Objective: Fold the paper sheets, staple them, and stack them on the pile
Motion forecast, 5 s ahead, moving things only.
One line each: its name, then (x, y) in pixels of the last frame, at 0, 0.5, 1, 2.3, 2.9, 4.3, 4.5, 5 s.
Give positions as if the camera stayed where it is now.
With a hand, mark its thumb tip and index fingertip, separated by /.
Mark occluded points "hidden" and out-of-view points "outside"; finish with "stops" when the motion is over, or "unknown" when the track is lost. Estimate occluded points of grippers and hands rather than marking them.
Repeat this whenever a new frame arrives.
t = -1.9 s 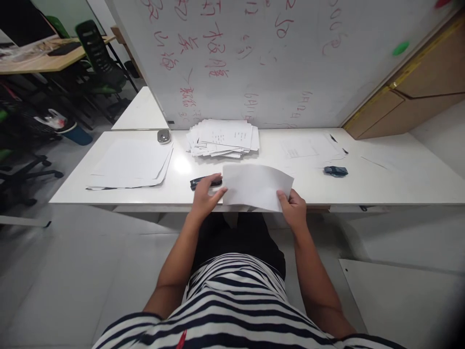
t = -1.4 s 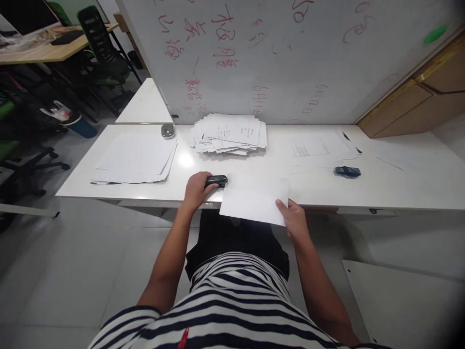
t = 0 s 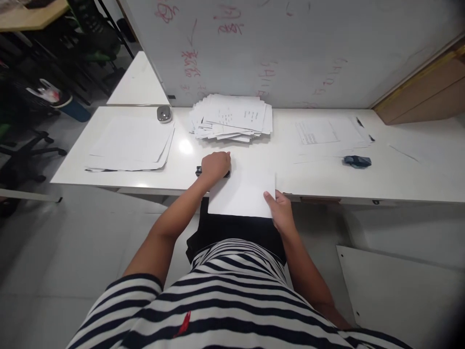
set of white paper sheets: (243, 191) (256, 191) (258, 108) (233, 112) stops
set of white paper sheets: (321, 132) (321, 132) (321, 132) (314, 134) (317, 131) (262, 170) (262, 167) (260, 166)
left hand: (232, 153)/(226, 167) (224, 170)/(219, 166) (225, 178)/(219, 170) (225, 171)/(217, 164) (226, 171)/(217, 164) (232, 175)/(233, 173) (227, 174)/(229, 175) (231, 175)/(232, 172)
right hand: (266, 193)/(263, 191) (282, 190)/(277, 190) (281, 121)/(282, 114) (303, 143)/(309, 138) (317, 140)/(316, 139) (297, 177)/(293, 176) (298, 178)/(294, 179) (284, 177)/(283, 177)

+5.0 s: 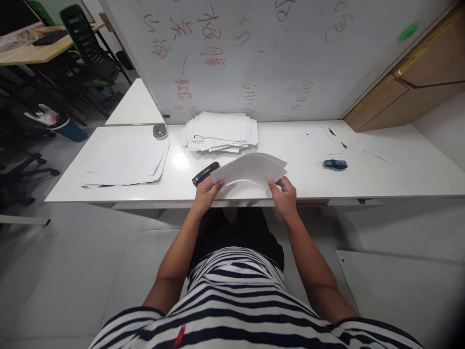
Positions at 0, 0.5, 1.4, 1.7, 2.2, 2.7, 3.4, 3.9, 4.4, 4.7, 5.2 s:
black stapler: (206, 174) (206, 174) (209, 176) (207, 175) (209, 178) (210, 176) (211, 181) (212, 182) (207, 181) (209, 180) (212, 175)
set of white paper sheets: (248, 173) (248, 178) (253, 190) (253, 189) (243, 192) (242, 191) (249, 190) (269, 188) (226, 119) (221, 127) (221, 127)
left hand: (222, 182)/(224, 180) (220, 184)/(222, 182) (214, 180)/(211, 174) (213, 180)/(210, 174) (216, 183)/(216, 170) (230, 164)/(228, 166) (210, 170)/(209, 169) (218, 183)/(214, 174) (220, 185)/(214, 176) (218, 184)/(211, 176) (216, 180)/(209, 174)
right hand: (271, 181)/(270, 182) (270, 185)/(273, 194) (274, 193)/(274, 190) (274, 192)/(274, 190) (264, 194)/(265, 191) (262, 196)/(262, 193) (276, 189)/(273, 187) (299, 190)/(300, 189) (239, 114)/(252, 108) (253, 130)/(270, 114) (277, 157)/(288, 149)

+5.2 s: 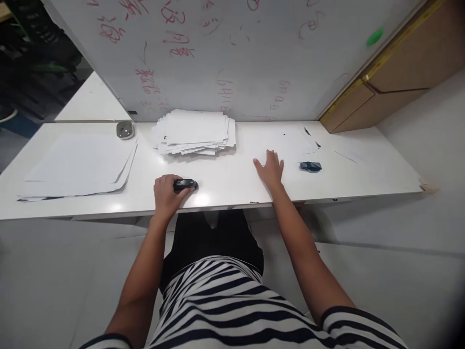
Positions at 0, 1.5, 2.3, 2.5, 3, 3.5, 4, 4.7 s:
black stapler: (182, 184) (180, 185) (179, 188) (178, 188) (177, 188) (175, 187) (169, 186) (167, 187)
set of white paper sheets: (286, 146) (280, 147) (273, 151) (274, 151) (272, 151) (271, 159) (269, 143) (234, 181)
left hand: (189, 187)/(181, 181) (191, 188)/(183, 182) (190, 190)/(183, 182) (189, 190)/(183, 182) (189, 192)/(183, 183) (188, 190)/(181, 181) (186, 189)/(176, 177) (203, 189)/(207, 189)
right hand: (255, 160)/(266, 151) (255, 163)/(259, 147) (255, 157)/(263, 146) (252, 160)/(258, 148) (256, 161)/(256, 149) (264, 154)/(266, 145) (276, 149)/(278, 138) (253, 190)/(251, 184)

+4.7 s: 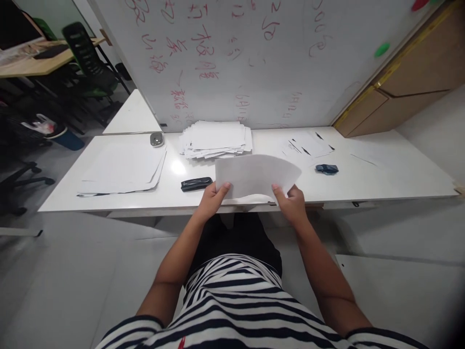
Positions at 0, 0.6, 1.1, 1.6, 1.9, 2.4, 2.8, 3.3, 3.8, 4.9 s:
set of white paper sheets: (256, 177) (247, 184) (244, 207) (237, 206) (232, 205) (231, 201) (230, 201) (258, 168) (220, 136) (218, 135)
printed paper sheets with QR code: (299, 151) (299, 151) (299, 151) (299, 151) (299, 151) (299, 151) (299, 151) (299, 151) (299, 151) (292, 162)
left hand: (228, 185)/(230, 186) (229, 191)/(232, 193) (205, 187)/(201, 180) (205, 189)/(203, 182) (205, 187)/(204, 178) (221, 172)/(217, 178) (210, 162)/(206, 172) (202, 191)/(197, 183) (200, 190)/(194, 183) (202, 187)/(196, 180)
right hand: (273, 186)/(271, 182) (267, 190)/(265, 192) (261, 206)/(259, 208) (252, 205)/(251, 206) (243, 206)/(243, 206) (249, 197)/(248, 194) (249, 199)/(247, 194) (282, 165)/(281, 166) (250, 134)/(258, 125) (268, 197)/(273, 181)

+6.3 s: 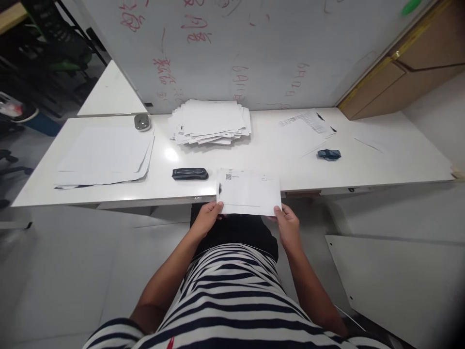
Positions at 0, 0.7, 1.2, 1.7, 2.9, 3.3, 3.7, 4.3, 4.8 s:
printed paper sheets with QR code: (248, 192) (255, 187) (257, 188) (241, 170) (255, 176) (239, 192) (238, 192) (231, 192) (229, 190)
left hand: (223, 202)/(226, 210) (213, 193)/(213, 204) (218, 198)/(219, 194) (221, 178)/(217, 172) (199, 174)/(195, 163) (198, 177)/(191, 170) (198, 177)/(191, 170) (199, 177)/(193, 171) (208, 153)/(202, 166)
right hand: (277, 205)/(275, 201) (282, 193)/(281, 188) (283, 193)/(281, 189) (265, 175)/(267, 168) (274, 186)/(273, 181) (259, 195)/(257, 190) (256, 196)/(255, 190) (249, 193)/(249, 187) (250, 188)/(248, 186)

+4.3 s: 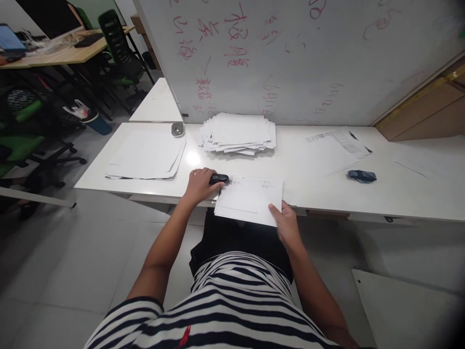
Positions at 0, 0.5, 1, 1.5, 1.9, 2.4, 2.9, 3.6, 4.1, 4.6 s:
printed paper sheets with QR code: (250, 200) (248, 198) (248, 198) (249, 202) (249, 201) (282, 158) (238, 128) stops
set of white printed paper sheets: (328, 154) (328, 154) (328, 154) (328, 154) (328, 154) (328, 154) (328, 154) (328, 154) (319, 147) (327, 147)
left hand: (222, 182)/(217, 175) (232, 160)/(226, 172) (226, 152)/(220, 165) (212, 166)/(207, 177) (212, 167)/(209, 177) (210, 166)/(209, 176) (209, 168)/(208, 177) (210, 165)/(207, 175) (210, 165)/(207, 175) (210, 165)/(210, 170)
right hand: (270, 203)/(269, 197) (271, 199)/(268, 196) (270, 200)/(268, 196) (270, 205)/(269, 200) (270, 205)/(269, 199) (306, 164)/(303, 161) (265, 127)/(275, 116) (299, 162)/(306, 156) (308, 159)/(307, 156) (334, 155)/(327, 156)

